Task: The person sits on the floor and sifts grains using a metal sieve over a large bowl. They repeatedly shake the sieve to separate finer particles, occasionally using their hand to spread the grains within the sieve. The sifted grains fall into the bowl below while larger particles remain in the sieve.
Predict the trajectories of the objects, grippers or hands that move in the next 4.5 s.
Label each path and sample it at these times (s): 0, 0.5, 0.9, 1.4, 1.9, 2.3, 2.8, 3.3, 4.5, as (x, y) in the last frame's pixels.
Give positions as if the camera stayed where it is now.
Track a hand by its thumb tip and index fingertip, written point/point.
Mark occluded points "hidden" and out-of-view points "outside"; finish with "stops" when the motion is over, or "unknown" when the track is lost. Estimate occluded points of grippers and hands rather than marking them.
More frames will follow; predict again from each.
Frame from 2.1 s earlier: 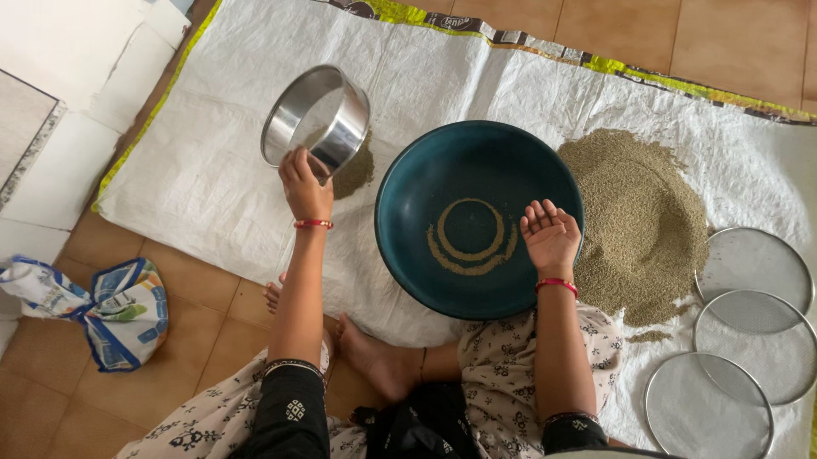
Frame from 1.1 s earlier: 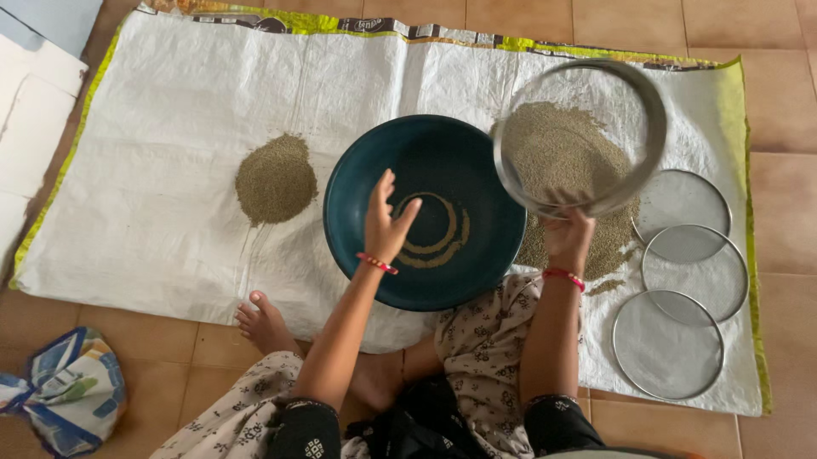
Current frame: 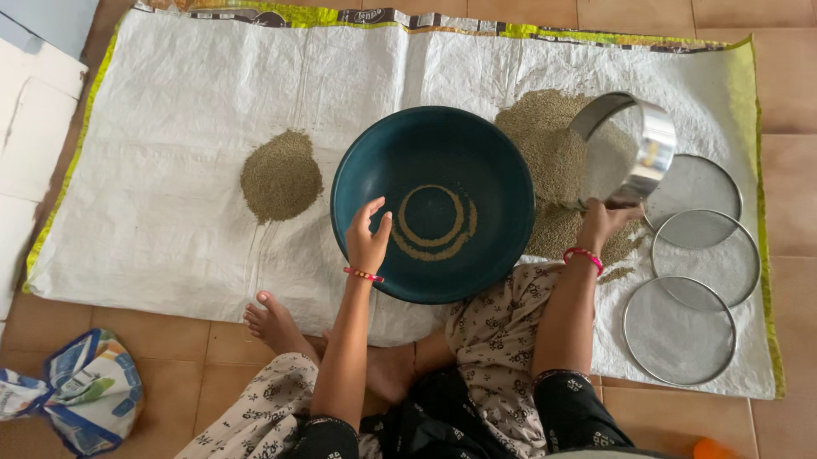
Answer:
round steel sieve: (620, 150) (625, 164) (627, 154) (638, 143) (640, 154) (521, 139) (429, 209) (444, 203) (384, 194)
left hand: (389, 213)/(382, 199) (389, 215)/(383, 201) (389, 216)/(382, 202) (389, 217)/(383, 204) (389, 217)/(384, 204) (385, 211)/(384, 199) (362, 214)/(367, 200) (369, 214)/(387, 204) (315, 198)/(330, 179)
right hand: (589, 204)/(634, 192) (599, 205)/(604, 205) (594, 202)/(627, 204) (601, 199)/(649, 195) (606, 199)/(633, 205) (525, 200)/(533, 182) (485, 196)/(478, 203) (509, 182)/(490, 181) (481, 189)/(449, 183)

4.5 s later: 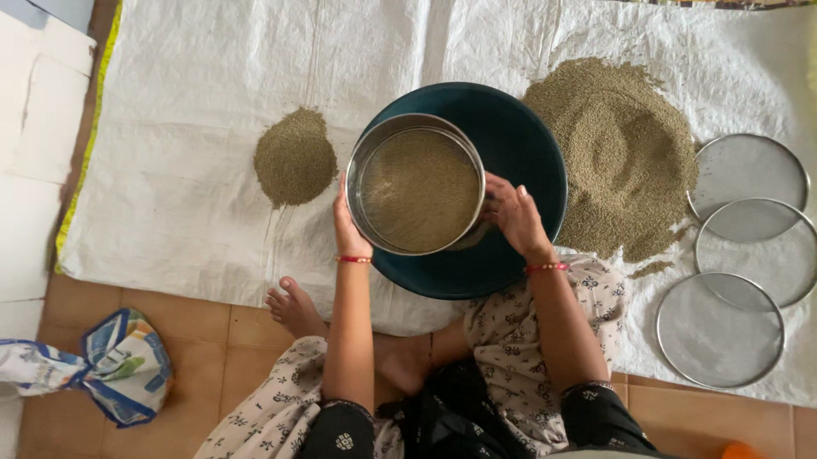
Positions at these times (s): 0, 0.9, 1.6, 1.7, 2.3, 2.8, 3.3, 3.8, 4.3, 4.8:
round steel sieve: (415, 184) (408, 185) (491, 175) (472, 172) (417, 185) (417, 186) (416, 182) (477, 182) (446, 194) (444, 209)
left hand: (340, 187)/(355, 164) (328, 195)/(341, 169) (391, 210)/(405, 185) (377, 199)/(393, 177) (343, 200)/(356, 177) (343, 199)/(354, 175) (338, 199)/(353, 174) (382, 209)/(402, 182) (360, 208)/(374, 175) (391, 214)/(379, 173)
right hand: (527, 183)/(487, 171) (525, 191)/(482, 175) (567, 167)/(534, 149) (563, 174)/(530, 153) (528, 187)/(486, 174) (537, 189)/(485, 183) (533, 180)/(479, 178) (577, 173)/(534, 163) (517, 184)/(498, 198) (500, 194)/(485, 205)

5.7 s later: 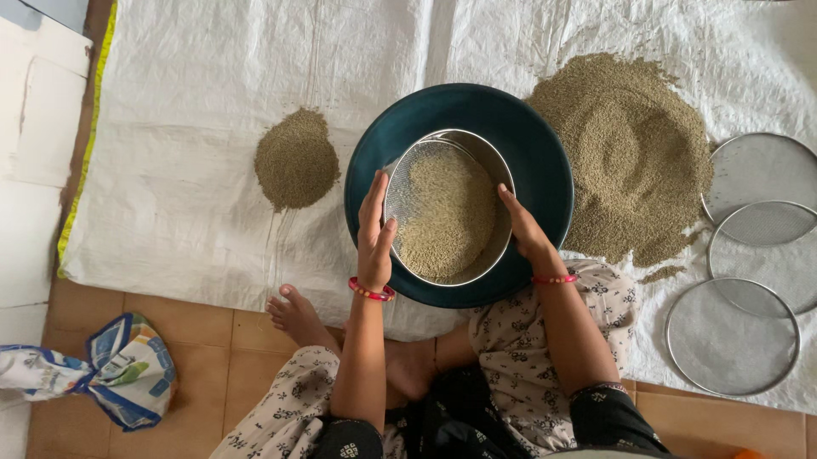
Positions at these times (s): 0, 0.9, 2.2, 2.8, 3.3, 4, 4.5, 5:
round steel sieve: (448, 207) (452, 203) (463, 191) (468, 194) (467, 195) (486, 193) (468, 191) (450, 194)
left hand: (393, 220)/(382, 176) (390, 216)/(398, 202) (409, 214)/(399, 178) (430, 225)/(417, 183) (391, 208)/(394, 186) (400, 209)/(411, 187) (383, 204)/(397, 182) (370, 206)/(381, 184)
right hand: (504, 188)/(497, 194) (554, 175)/(511, 169) (542, 174)/(506, 169) (543, 174)/(509, 171) (552, 170)/(511, 171) (587, 169)/(540, 157) (585, 177)/(534, 158) (564, 179)/(511, 167)

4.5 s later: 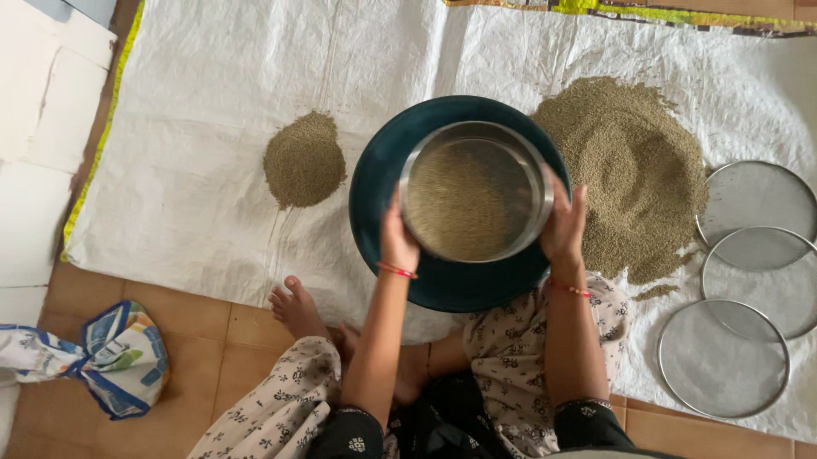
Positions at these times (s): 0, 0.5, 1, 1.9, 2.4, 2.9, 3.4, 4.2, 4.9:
round steel sieve: (475, 191) (457, 194) (455, 192) (423, 192) (438, 189) (454, 186) (458, 190) (472, 196) (478, 194)
left hand: (392, 199)/(406, 179) (379, 200)/(391, 181) (377, 200)/(383, 180) (345, 193)/(360, 173) (356, 196)/(371, 173) (363, 196)/(383, 174) (371, 198)/(388, 176) (382, 210)/(404, 188) (389, 207)/(405, 185)
right hand: (589, 184)/(541, 164) (570, 185)/(518, 172) (569, 183)/(518, 171) (544, 197)/(488, 182) (561, 188)/(501, 177) (589, 183)/(524, 169) (583, 185)/(525, 171) (584, 177)/(526, 167) (575, 173)/(530, 167)

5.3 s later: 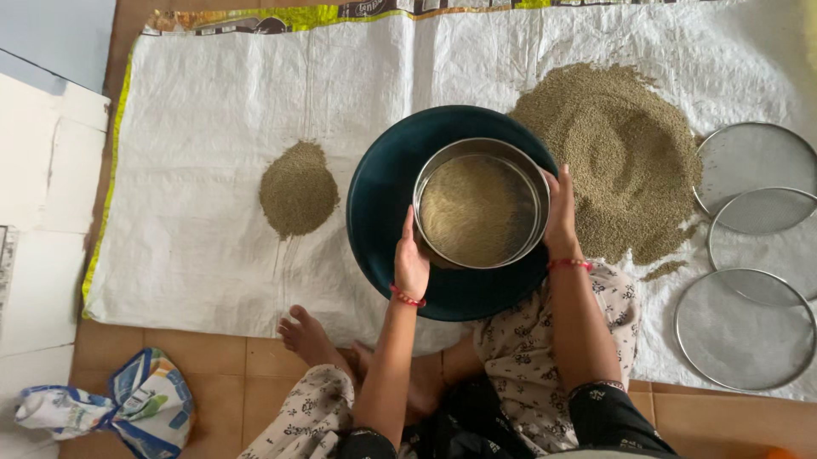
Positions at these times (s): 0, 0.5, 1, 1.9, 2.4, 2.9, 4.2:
round steel sieve: (481, 203) (486, 202) (473, 203) (416, 211) (417, 213) (426, 203) (475, 191)
left hand: (397, 232)/(406, 205) (398, 231)/(409, 207) (386, 233)/(398, 209) (333, 230)/(352, 206) (340, 230)/(357, 206) (342, 226)/(359, 201) (391, 244)/(401, 219)
right hand: (555, 166)/(518, 163) (571, 165)/(532, 164) (562, 169)/(521, 163) (537, 190)/(481, 188) (533, 188)/(483, 187) (545, 184)/(491, 180) (545, 173)/(517, 156)

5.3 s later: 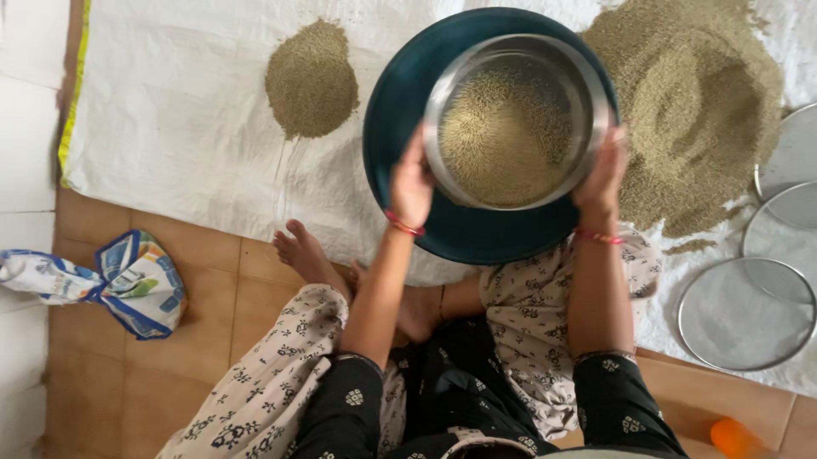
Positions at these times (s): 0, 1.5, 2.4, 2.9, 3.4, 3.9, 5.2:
round steel sieve: (514, 122) (502, 133) (490, 158) (476, 137) (476, 134) (479, 128) (496, 106)
left hand: (411, 152)/(425, 123) (401, 154)/(418, 120) (431, 164)/(416, 113) (492, 145)/(441, 111) (539, 144)/(526, 92) (539, 155)/(544, 108) (518, 150)/(473, 110)
right hand: (620, 120)/(583, 118) (621, 135)/(576, 102) (547, 168)/(538, 169) (529, 175)/(533, 145) (527, 182)/(530, 145) (528, 177)/(532, 143) (537, 170)/(536, 143)

